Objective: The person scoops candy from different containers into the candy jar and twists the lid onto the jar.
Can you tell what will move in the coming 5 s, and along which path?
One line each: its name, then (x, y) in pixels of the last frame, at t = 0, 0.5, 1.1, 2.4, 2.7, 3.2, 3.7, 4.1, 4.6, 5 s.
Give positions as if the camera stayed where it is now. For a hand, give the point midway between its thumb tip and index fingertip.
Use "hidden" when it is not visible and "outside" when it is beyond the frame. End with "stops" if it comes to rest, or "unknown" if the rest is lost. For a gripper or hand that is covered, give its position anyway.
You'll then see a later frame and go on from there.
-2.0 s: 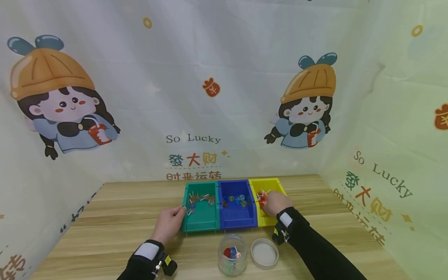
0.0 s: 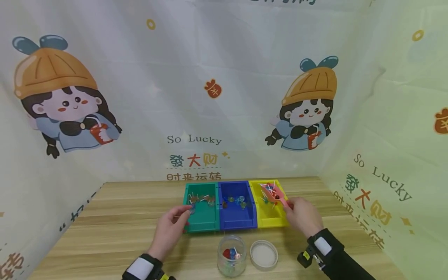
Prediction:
pink plastic scoop: (277, 194) (283, 197) (287, 200) (272, 217) (266, 223) (259, 233) stops
bunch of red and blue lollipops: (271, 190) (277, 192) (280, 195) (262, 213) (256, 220) (249, 232) (245, 239) (238, 247) (231, 252) (231, 252)
left hand: (187, 203) (193, 210) (203, 216) (227, 241) stops
right hand: (276, 202) (285, 202) (290, 204) (278, 218) (273, 222) (268, 228) stops

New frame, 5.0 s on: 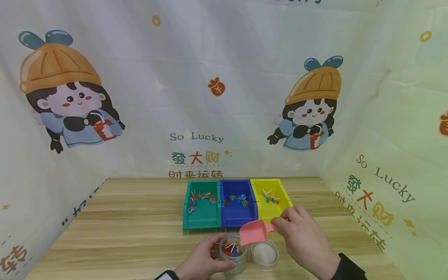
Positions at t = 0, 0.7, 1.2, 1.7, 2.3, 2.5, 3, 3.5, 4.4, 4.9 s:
pink plastic scoop: (257, 231) (257, 231) (252, 222) (246, 208) (227, 203) (222, 205) (209, 209) (204, 214) (197, 205) (194, 200)
left hand: (228, 240) (219, 223) (195, 199) (179, 193) (182, 195) (183, 196) (185, 198) (185, 202) stops
right hand: (267, 224) (267, 222) (264, 216) (257, 208) (236, 203) (229, 204) (219, 206) (207, 204) (193, 199) (196, 198)

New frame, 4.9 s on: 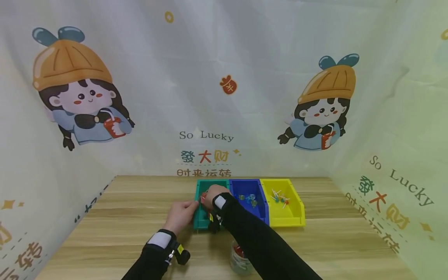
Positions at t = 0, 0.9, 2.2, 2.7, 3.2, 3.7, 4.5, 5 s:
pink plastic scoop: (203, 198) (207, 193) (216, 188) (222, 191) (234, 193) (246, 198) (262, 211) (271, 221)
bunch of orange and purple lollipops: hidden (206, 191) (214, 185) (218, 187) (229, 190) (242, 194) (256, 208) (265, 218)
left hand: (194, 200) (195, 200) (194, 197) (190, 194) (193, 191) (202, 194) (221, 217) (234, 233)
right hand: (204, 197) (207, 199) (216, 200) (223, 199) (234, 202) (249, 206) (267, 217) (276, 226)

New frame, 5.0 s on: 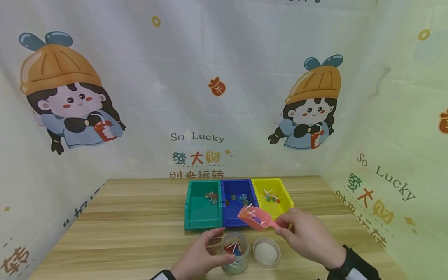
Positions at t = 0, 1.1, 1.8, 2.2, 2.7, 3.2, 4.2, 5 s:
pink plastic scoop: (260, 219) (260, 232) (259, 235) (258, 235) (258, 232) (255, 230) (256, 229) (256, 220)
bunch of orange and purple lollipops: (255, 217) (255, 231) (254, 235) (252, 241) (235, 249) stops
left hand: (225, 233) (232, 240) (232, 240) (231, 240) (231, 241) (230, 240) (230, 240) (221, 216)

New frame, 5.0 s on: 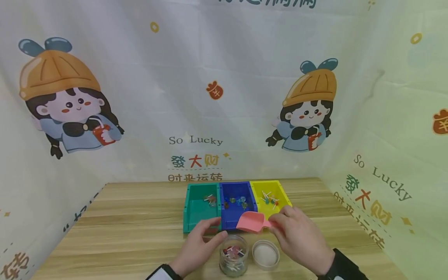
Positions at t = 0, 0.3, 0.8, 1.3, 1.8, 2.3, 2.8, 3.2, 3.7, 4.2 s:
pink plastic scoop: (254, 222) (254, 214) (255, 204) (253, 206) (249, 210) (245, 212) (240, 213) hidden hidden hidden
left hand: (220, 218) (208, 206) (185, 193) (183, 196) (184, 199) stops
right hand: (261, 221) (259, 215) (258, 206) (256, 207) (250, 208) (247, 209) (235, 206) (235, 201) (233, 196) unknown

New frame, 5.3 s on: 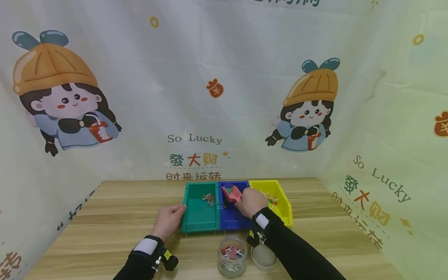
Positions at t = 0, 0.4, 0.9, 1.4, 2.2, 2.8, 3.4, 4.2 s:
pink plastic scoop: (234, 195) (237, 194) (246, 194) (249, 199) (263, 201) (268, 210) (265, 216) (259, 224)
bunch of small round colorful candies: (230, 191) (233, 190) (242, 190) (247, 197) (262, 201) (266, 208) (262, 215) (256, 224)
left hand: (184, 204) (184, 203) (183, 200) (180, 196) (191, 206) (204, 218) (221, 237) (228, 240)
right hand: (233, 201) (236, 201) (247, 202) (251, 205) (266, 205) (272, 211) (271, 217) (265, 223)

